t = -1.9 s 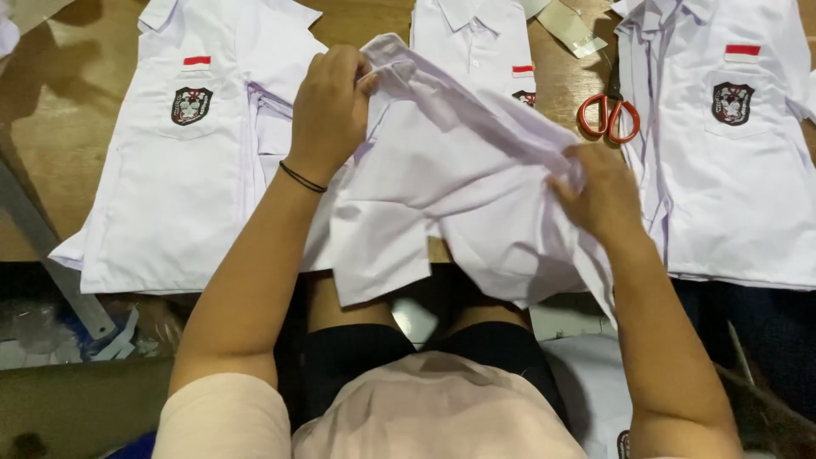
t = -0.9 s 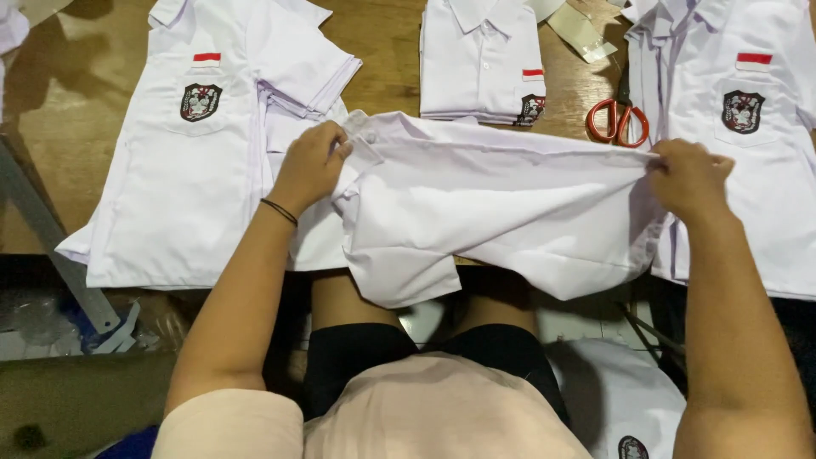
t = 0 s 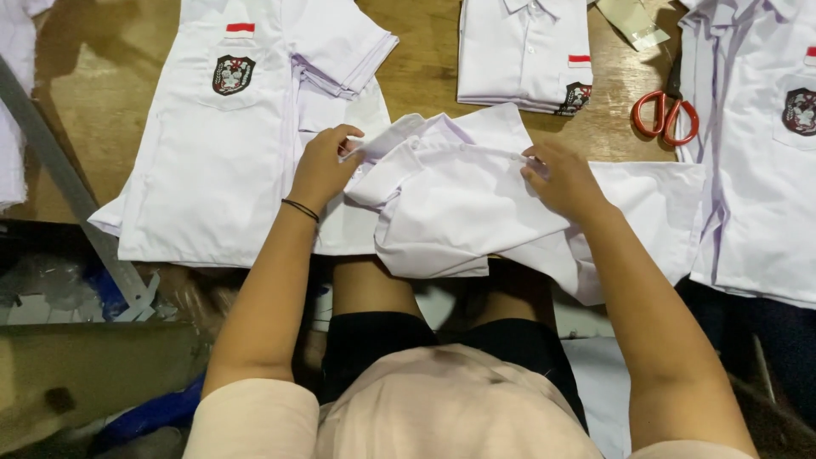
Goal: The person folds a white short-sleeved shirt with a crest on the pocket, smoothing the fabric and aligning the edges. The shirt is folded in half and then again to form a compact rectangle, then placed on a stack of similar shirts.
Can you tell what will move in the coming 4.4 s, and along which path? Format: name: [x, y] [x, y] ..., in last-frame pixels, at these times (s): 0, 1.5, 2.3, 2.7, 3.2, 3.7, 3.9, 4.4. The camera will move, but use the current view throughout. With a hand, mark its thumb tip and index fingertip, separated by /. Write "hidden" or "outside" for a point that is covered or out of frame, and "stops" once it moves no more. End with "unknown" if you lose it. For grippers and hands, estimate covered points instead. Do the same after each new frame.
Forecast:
white short-sleeved shirt with pocket crest: [504, 210] [498, 220] [508, 235] [503, 224] [515, 236] [509, 255] [482, 231] [476, 225]
left hand: [361, 158]/[360, 137] [375, 203]/[363, 188] [449, 149]/[431, 126] [412, 93]/[400, 106] [302, 133]/[301, 132] [281, 125]/[277, 128] [344, 95]/[347, 63] [377, 109]/[360, 100]
right hand: [524, 170]/[524, 157] [492, 181]/[492, 165] [613, 227]/[619, 211] [665, 250]/[664, 229] [798, 229]/[791, 250] [788, 171]/[798, 206] [680, 150]/[671, 157] [620, 185]/[630, 184]

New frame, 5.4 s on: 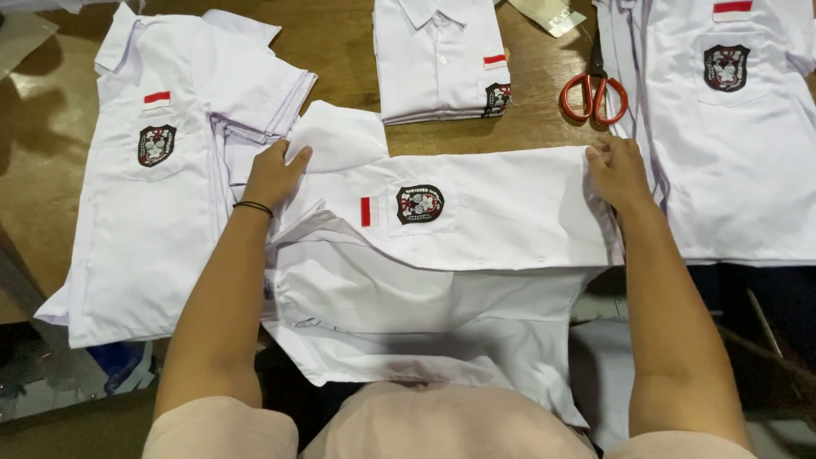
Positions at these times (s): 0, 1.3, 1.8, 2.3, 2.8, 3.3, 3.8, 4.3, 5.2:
left hand: [307, 149]/[295, 159] [295, 243]/[317, 241] [423, 175]/[426, 157] [434, 168]/[423, 144] [389, 164]/[377, 141] stops
right hand: [589, 151]/[596, 145] [508, 177]/[513, 166] [453, 170]/[454, 142] [475, 158]/[483, 134] [544, 143]/[564, 119] [387, 179]/[393, 150] [517, 151]/[530, 126] [467, 157]/[479, 124] [541, 135]/[556, 109]

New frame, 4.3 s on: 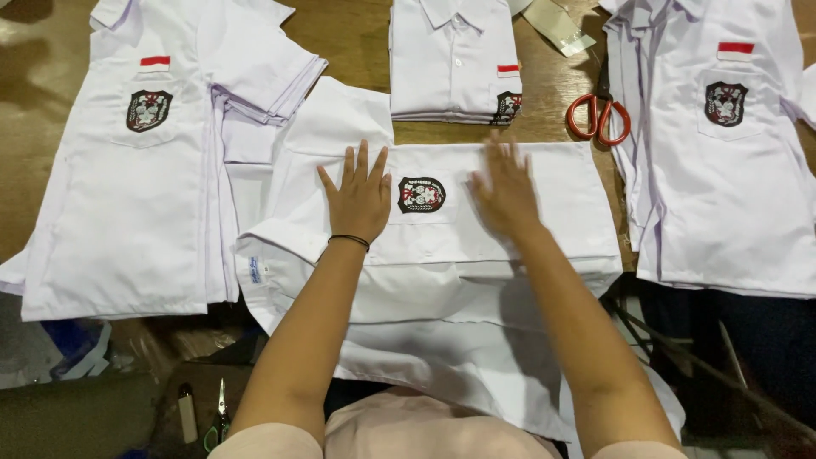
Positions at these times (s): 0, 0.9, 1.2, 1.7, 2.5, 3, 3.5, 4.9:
right hand: [469, 177]/[483, 146] [543, 163]/[559, 140] [531, 165]/[549, 140] [459, 188]/[468, 162] [493, 189]/[508, 157] [449, 202]/[462, 172] [548, 197]/[568, 174] [551, 195]/[571, 173]

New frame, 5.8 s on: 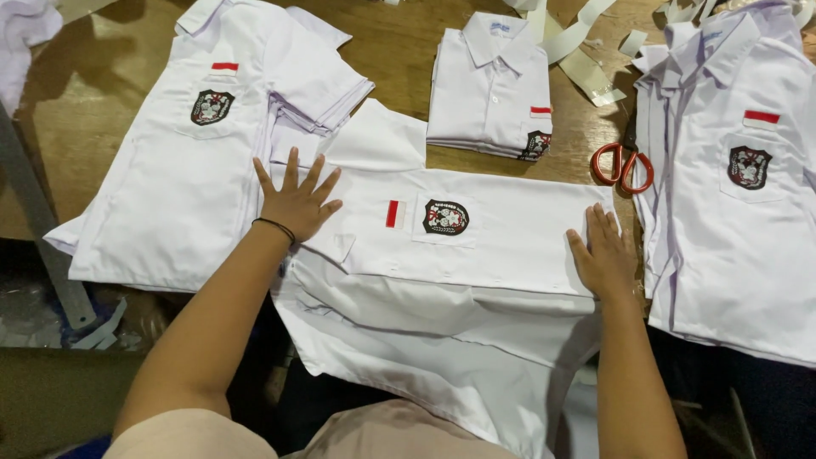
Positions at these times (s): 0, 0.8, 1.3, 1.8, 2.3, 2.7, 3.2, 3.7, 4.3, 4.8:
left hand: [340, 197]/[333, 170] [417, 185]/[404, 159] [398, 143]/[383, 118] [424, 140]/[417, 120] [402, 126]/[394, 108] [446, 166]/[443, 140] [463, 222]/[454, 192] [455, 225]/[453, 196] [458, 227]/[455, 198] [463, 228]/[455, 197]
right hand: [569, 231]/[589, 213] [574, 229]/[592, 212] [574, 231]/[593, 212] [578, 227]/[596, 210] [580, 230]/[596, 212] [581, 234]/[598, 215] [574, 237]/[592, 218] [452, 221]/[461, 195] [521, 248]/[542, 221] [587, 237]/[619, 225]

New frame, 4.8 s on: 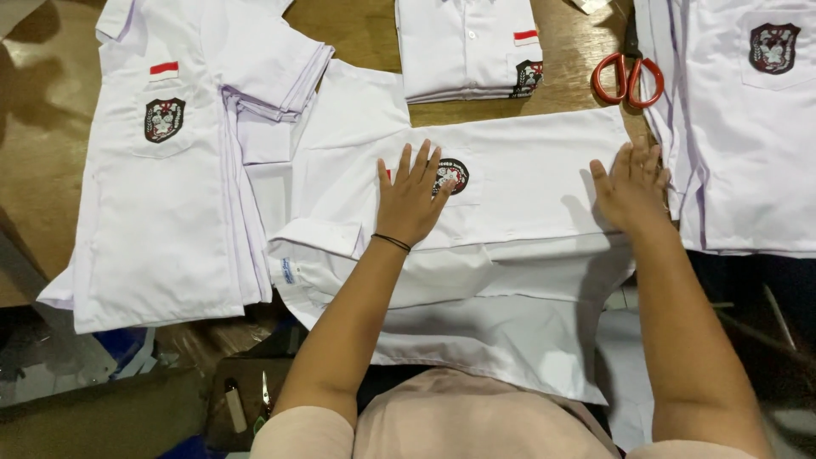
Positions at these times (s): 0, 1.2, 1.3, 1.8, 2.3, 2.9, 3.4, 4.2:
right hand: [590, 160]/[623, 138] [598, 157]/[614, 129] [578, 153]/[600, 122] [474, 173]/[481, 142] [581, 151]/[600, 123] [490, 151]/[494, 122] [575, 130]/[587, 105] [509, 177]/[522, 144]

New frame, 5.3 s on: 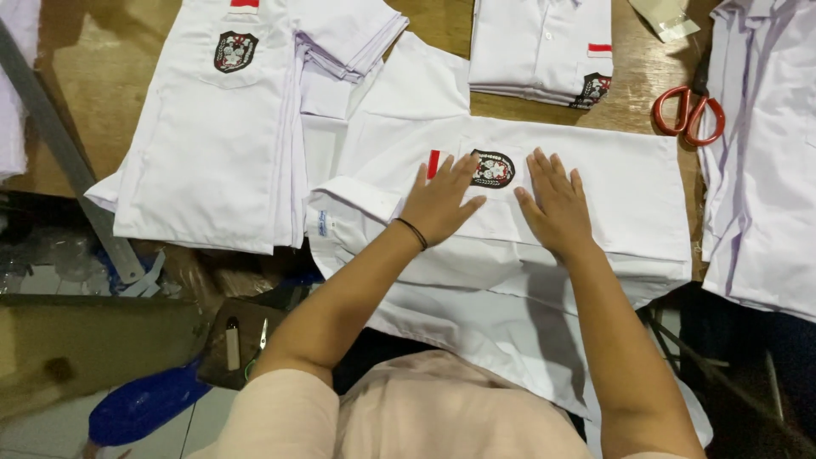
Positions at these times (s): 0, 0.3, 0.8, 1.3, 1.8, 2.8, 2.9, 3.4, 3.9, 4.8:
left hand: [482, 190]/[473, 153] [359, 126]/[346, 122] [353, 127]/[343, 128] [382, 211]/[380, 181] [380, 148]/[389, 131] [378, 151]/[380, 122] [378, 151]/[380, 122] [380, 150]/[381, 121] [436, 150]/[433, 113] [367, 135]/[345, 93]
right hand: [515, 189]/[528, 160] [451, 232]/[455, 204] [438, 229]/[437, 221] [433, 212]/[432, 205] [386, 172]/[384, 146] [384, 168]/[390, 139] [396, 166]/[408, 137] [426, 159]/[449, 130] [424, 176]/[435, 138] [423, 180]/[440, 141]

